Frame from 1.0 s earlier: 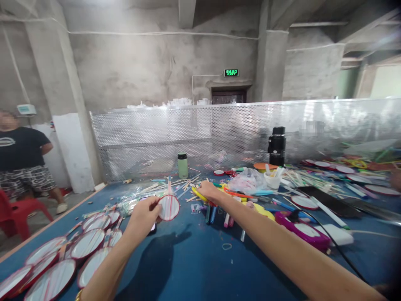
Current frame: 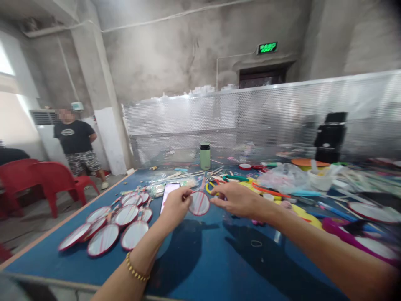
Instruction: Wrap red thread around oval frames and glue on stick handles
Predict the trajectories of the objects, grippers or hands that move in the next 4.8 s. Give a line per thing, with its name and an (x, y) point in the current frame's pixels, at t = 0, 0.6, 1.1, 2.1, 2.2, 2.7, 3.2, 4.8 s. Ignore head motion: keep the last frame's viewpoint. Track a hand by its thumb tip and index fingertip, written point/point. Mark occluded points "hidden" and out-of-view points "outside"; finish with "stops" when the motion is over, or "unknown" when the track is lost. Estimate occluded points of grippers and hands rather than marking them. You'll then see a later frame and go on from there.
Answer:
red-rimmed oval frame with stick handle: (199, 203) (207, 208) (127, 200) (118, 202) (118, 202) (123, 202) (124, 203) hidden
left hand: (190, 199)/(195, 200) (196, 203)/(198, 206) (121, 194)/(124, 196) (110, 196)/(117, 197) (110, 197)/(115, 200) (114, 199)/(119, 203) (113, 196)/(120, 196) (246, 173)/(245, 172)
right hand: (210, 199)/(211, 199) (216, 204)/(220, 215) (215, 213)/(218, 223) (216, 216)/(220, 225) (216, 216)/(220, 225) (217, 215)/(220, 225) (218, 216)/(220, 225) (224, 228)/(221, 229)

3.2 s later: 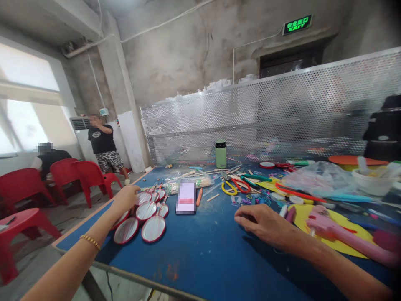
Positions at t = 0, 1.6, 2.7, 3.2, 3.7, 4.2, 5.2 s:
red-rimmed oval frame: (267, 165) (267, 165) (273, 163) (267, 205) (267, 196) (270, 187) (230, 211)
left hand: (134, 191)/(140, 191) (268, 173)/(267, 171) (266, 167)/(267, 168) (256, 211)/(263, 216) (246, 201)/(251, 205) (246, 198)/(254, 199) (230, 205)/(227, 212)
right hand: (235, 217)/(238, 226) (242, 229)/(238, 231) (278, 203)/(261, 211) (271, 188)/(273, 197) (269, 189)/(268, 194) (273, 183)/(271, 186) (269, 205)/(262, 202)

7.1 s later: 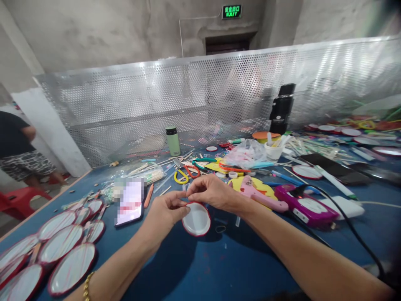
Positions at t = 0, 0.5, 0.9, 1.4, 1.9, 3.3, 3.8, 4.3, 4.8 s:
red-rimmed oval frame: (196, 219) (198, 220) (196, 221) (193, 227) (195, 236) (185, 212) (170, 191) stops
left hand: (192, 207)/(192, 197) (195, 209)/(192, 199) (195, 209)/(188, 203) (192, 215)/(187, 210) (195, 223)/(191, 215) (186, 201)/(180, 199) (169, 187)/(163, 184) (165, 188)/(162, 184) (166, 189)/(163, 184)
right hand: (190, 199)/(188, 199) (189, 201)/(190, 198) (189, 205)/(190, 201) (189, 198)/(184, 202) (187, 191)/(189, 189) (189, 198)/(188, 199) (178, 209)/(179, 210) (176, 211)/(178, 207) (173, 208)/(180, 198)

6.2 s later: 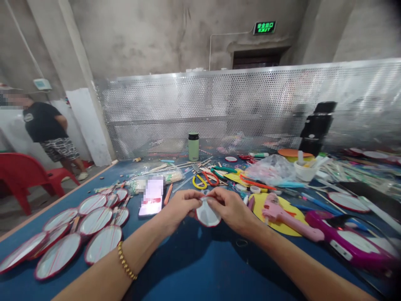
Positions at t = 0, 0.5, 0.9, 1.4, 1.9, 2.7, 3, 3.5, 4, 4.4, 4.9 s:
left hand: (207, 205)/(210, 201) (219, 225)/(215, 210) (219, 224)/(216, 213) (217, 222)/(213, 214) (210, 198)/(206, 201) (207, 203)/(206, 197) (205, 204)/(205, 199) (204, 203)/(203, 199) stops

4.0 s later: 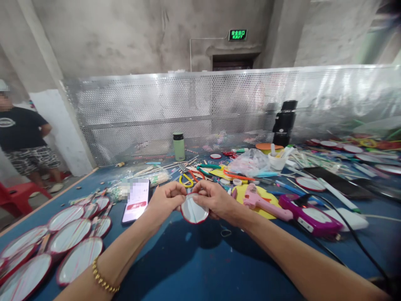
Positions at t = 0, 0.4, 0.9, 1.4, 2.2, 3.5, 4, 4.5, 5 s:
red-rimmed oval frame: (195, 208) (195, 208) (194, 208) (198, 192) (199, 191) (192, 210) (192, 210) (184, 192) (181, 193)
left hand: (189, 199)/(187, 197) (188, 199)/(188, 195) (187, 199)/(186, 196) (198, 208)/(198, 207) (200, 204)/(198, 208) (192, 193)/(190, 202) (192, 194)/(187, 204) (182, 191)/(179, 196) (178, 191)/(176, 196)
right hand: (191, 199)/(194, 196) (191, 199)/(194, 197) (191, 198)/(194, 196) (201, 183)/(202, 181) (200, 182)/(203, 182) (193, 199)/(192, 198) (192, 198)/(193, 198) (208, 170)/(208, 175) (207, 182)/(205, 186)

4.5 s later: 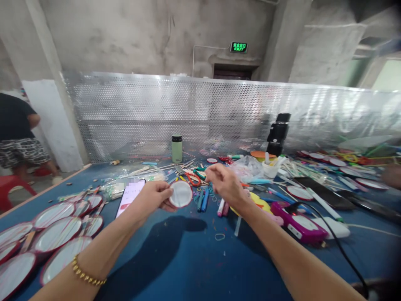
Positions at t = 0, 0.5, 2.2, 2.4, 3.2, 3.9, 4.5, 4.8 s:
red-rimmed oval frame: (180, 194) (177, 195) (183, 209) (183, 209) (182, 209) (185, 214) (183, 219) (183, 219)
left hand: (179, 193)/(176, 198) (175, 193)/(172, 198) (180, 204)/(178, 210) unknown
right hand: (205, 174)/(206, 178) (203, 186)/(201, 189) (207, 186)/(204, 188) (207, 185)/(204, 186) (200, 186)/(200, 189) (191, 192)/(191, 193) (210, 179)/(208, 181) (210, 186)/(205, 188)

